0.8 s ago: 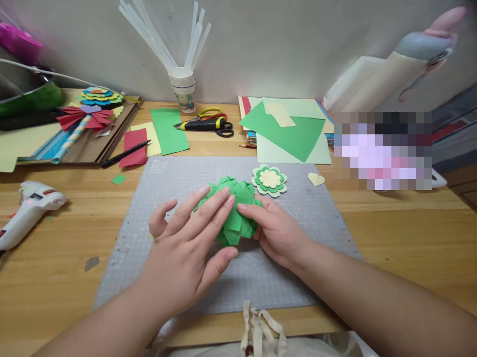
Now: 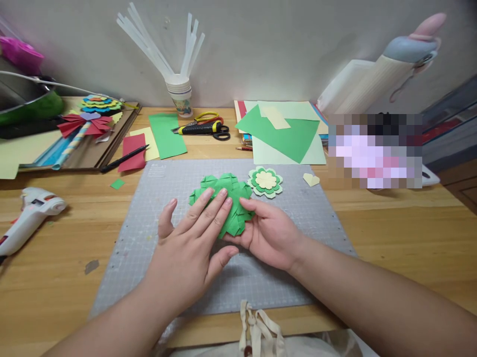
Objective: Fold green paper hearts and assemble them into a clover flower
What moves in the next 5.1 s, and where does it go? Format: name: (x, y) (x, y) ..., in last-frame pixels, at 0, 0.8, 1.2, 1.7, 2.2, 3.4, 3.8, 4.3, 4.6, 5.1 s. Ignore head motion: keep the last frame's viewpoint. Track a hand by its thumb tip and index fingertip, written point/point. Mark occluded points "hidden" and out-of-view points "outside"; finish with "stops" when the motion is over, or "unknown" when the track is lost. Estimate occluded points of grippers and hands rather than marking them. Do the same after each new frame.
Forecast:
green folded paper clover flower: (222, 205) (222, 207) (219, 222) (195, 203) (180, 199) (209, 225) stops
right hand: (253, 200)/(242, 192) (253, 201)/(242, 186) (247, 210)/(233, 203) (264, 184)/(254, 180) (256, 195)/(255, 193) (232, 251)/(224, 218) (235, 265)/(231, 197) (234, 258)/(232, 185) (236, 261)/(230, 187) (235, 261)/(229, 191)

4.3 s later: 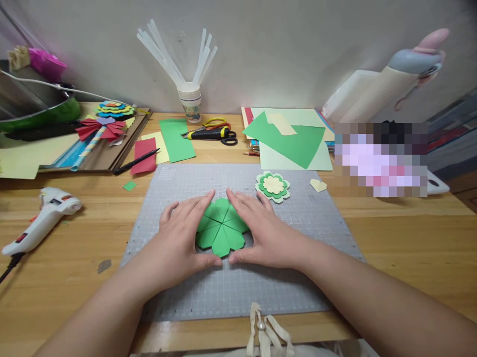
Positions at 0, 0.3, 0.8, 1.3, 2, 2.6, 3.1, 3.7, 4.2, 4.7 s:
left hand: (234, 255)/(231, 191) (234, 257)/(231, 191) (235, 258)/(233, 192) (221, 249)/(212, 216) (220, 246)/(212, 221) (234, 245)/(220, 195) (226, 216)/(242, 210) (238, 206)/(244, 197) (238, 206)/(244, 200) (231, 216)/(234, 199)
right hand: (243, 260)/(242, 188) (245, 264)/(240, 190) (244, 263)/(238, 194) (262, 233)/(253, 199) (263, 231)/(252, 205) (258, 245)/(250, 195) (251, 258)/(246, 234) (249, 255)/(245, 238) (248, 248)/(245, 237) (250, 242)/(245, 226)

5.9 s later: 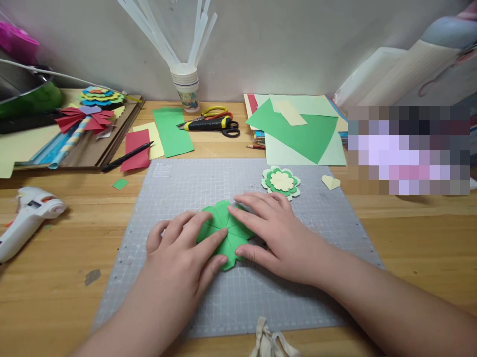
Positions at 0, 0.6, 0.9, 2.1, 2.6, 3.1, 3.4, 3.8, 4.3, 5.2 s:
green folded paper clover flower: (226, 232) (224, 233) (224, 233) (223, 234) (224, 233) (224, 233) (223, 233) (218, 227) (224, 237) (221, 213)
left hand: (238, 250)/(244, 234) (229, 240)/(240, 221) (231, 241)/(235, 225) (219, 255)/(208, 217) (218, 255)/(213, 228) (221, 252)/(214, 227) (220, 256)/(212, 222) (234, 261)/(228, 205) (239, 276)/(243, 211) (239, 205)/(238, 200)
right hand: (251, 246)/(245, 212) (251, 244)/(242, 213) (255, 241)/(237, 224) (262, 236)/(256, 202) (267, 236)/(255, 208) (266, 236)/(255, 208) (265, 238)/(254, 203) (266, 209)/(258, 195) (259, 223)/(254, 206) (282, 197)/(271, 205)

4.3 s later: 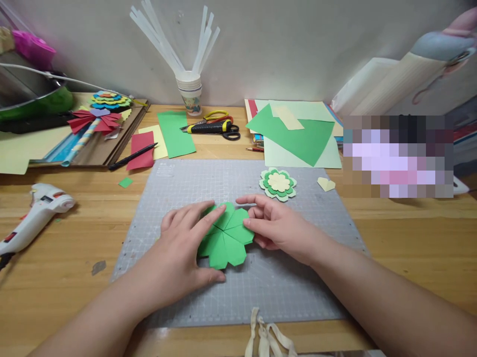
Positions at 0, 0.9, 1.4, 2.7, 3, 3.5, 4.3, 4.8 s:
green folded paper clover flower: (224, 233) (221, 209) (224, 213) (223, 226) (232, 252) (223, 232) (222, 221) (221, 220)
left hand: (237, 270)/(242, 209) (237, 200)/(237, 197) (245, 209)/(241, 204) (241, 219)/(247, 214) (248, 239)/(248, 236) (243, 217)/(236, 215) (242, 217)/(235, 202) (242, 222)/(235, 212)
right hand: (256, 220)/(252, 204) (277, 194)/(268, 202) (261, 205)/(266, 213) (263, 213)/(274, 224) (260, 223)/(272, 233) (264, 213)/(266, 223) (256, 218)/(270, 230) (258, 223)/(266, 229)

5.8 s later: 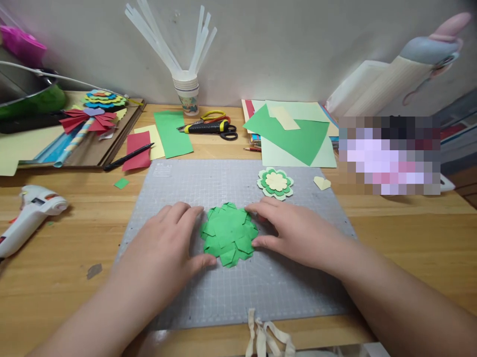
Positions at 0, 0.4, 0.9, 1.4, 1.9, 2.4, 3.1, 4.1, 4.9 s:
green folded paper clover flower: (229, 233) (228, 234) (229, 234) (229, 233) (229, 233) (228, 234) (229, 236) (226, 222) (229, 232)
left hand: (229, 252)/(220, 217) (223, 250)/(220, 221) (224, 250)/(222, 233) (236, 241)/(241, 243) (237, 243)/(241, 246) (224, 225)/(227, 220) (231, 258)/(222, 230) (237, 242)/(225, 204) (238, 244)/(228, 201)
right hand: (271, 239)/(263, 213) (273, 234)/(265, 216) (273, 234)/(268, 221) (262, 230)/(248, 226) (257, 241)/(249, 236) (270, 228)/(254, 225) (267, 212)/(268, 201) (265, 213)/(258, 195) (259, 254)/(254, 202)

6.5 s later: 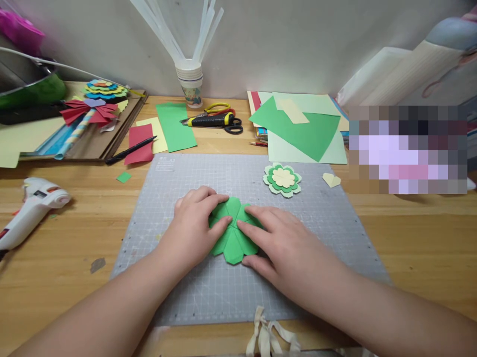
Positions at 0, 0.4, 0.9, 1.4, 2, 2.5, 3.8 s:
left hand: (243, 214)/(246, 198) (239, 211)/(239, 203) (241, 212)/(241, 205) (241, 212)/(240, 205) (234, 205)/(234, 192) (245, 234)/(251, 220) (239, 243)/(249, 222)
right hand: (262, 254)/(255, 228) (264, 254)/(257, 231) (261, 253)/(255, 232) (259, 253)/(249, 228) (253, 240)/(250, 234) (264, 215)/(254, 229) (262, 247)/(252, 240)

